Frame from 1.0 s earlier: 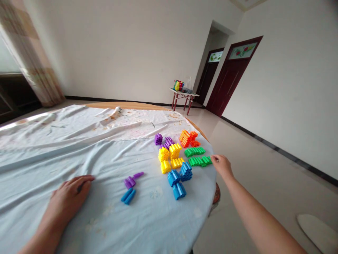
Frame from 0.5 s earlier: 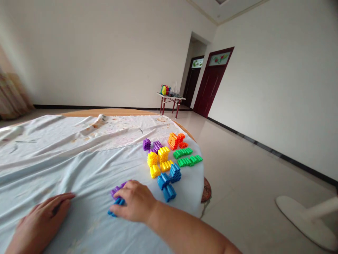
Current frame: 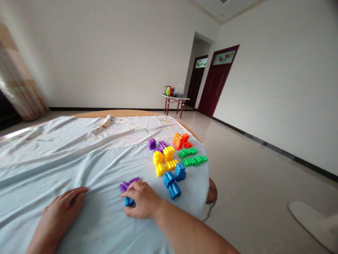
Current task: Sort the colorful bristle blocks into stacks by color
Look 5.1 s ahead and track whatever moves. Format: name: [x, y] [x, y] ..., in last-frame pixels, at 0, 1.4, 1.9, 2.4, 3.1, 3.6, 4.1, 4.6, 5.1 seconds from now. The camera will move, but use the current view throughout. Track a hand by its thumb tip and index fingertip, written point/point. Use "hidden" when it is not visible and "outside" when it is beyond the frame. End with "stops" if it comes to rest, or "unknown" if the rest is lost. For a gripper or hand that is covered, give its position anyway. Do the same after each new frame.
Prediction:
small blue block piece: [128, 201] [189, 177] [190, 174] [187, 176] stops
small purple block cluster: [124, 186] [124, 186] [124, 186] [124, 186] [124, 188] [124, 196] [146, 149] [159, 144] [158, 147]
right hand: [124, 213]/[121, 197] [190, 182]/[191, 177] [192, 178]/[192, 173] [198, 174]/[194, 170] [120, 197]/[119, 187] [120, 204]/[119, 193] [147, 155]/[140, 147] [162, 149]/[154, 144] [163, 150]/[153, 148]

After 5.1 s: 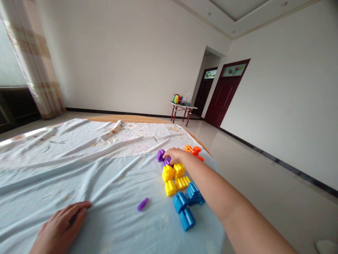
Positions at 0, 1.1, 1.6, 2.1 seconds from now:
single purple block: [143, 205] [140, 205] [170, 153] [171, 155]
right hand: [173, 164]/[163, 160] [139, 211]/[132, 205] [174, 157]/[166, 151] [174, 162]/[167, 158]

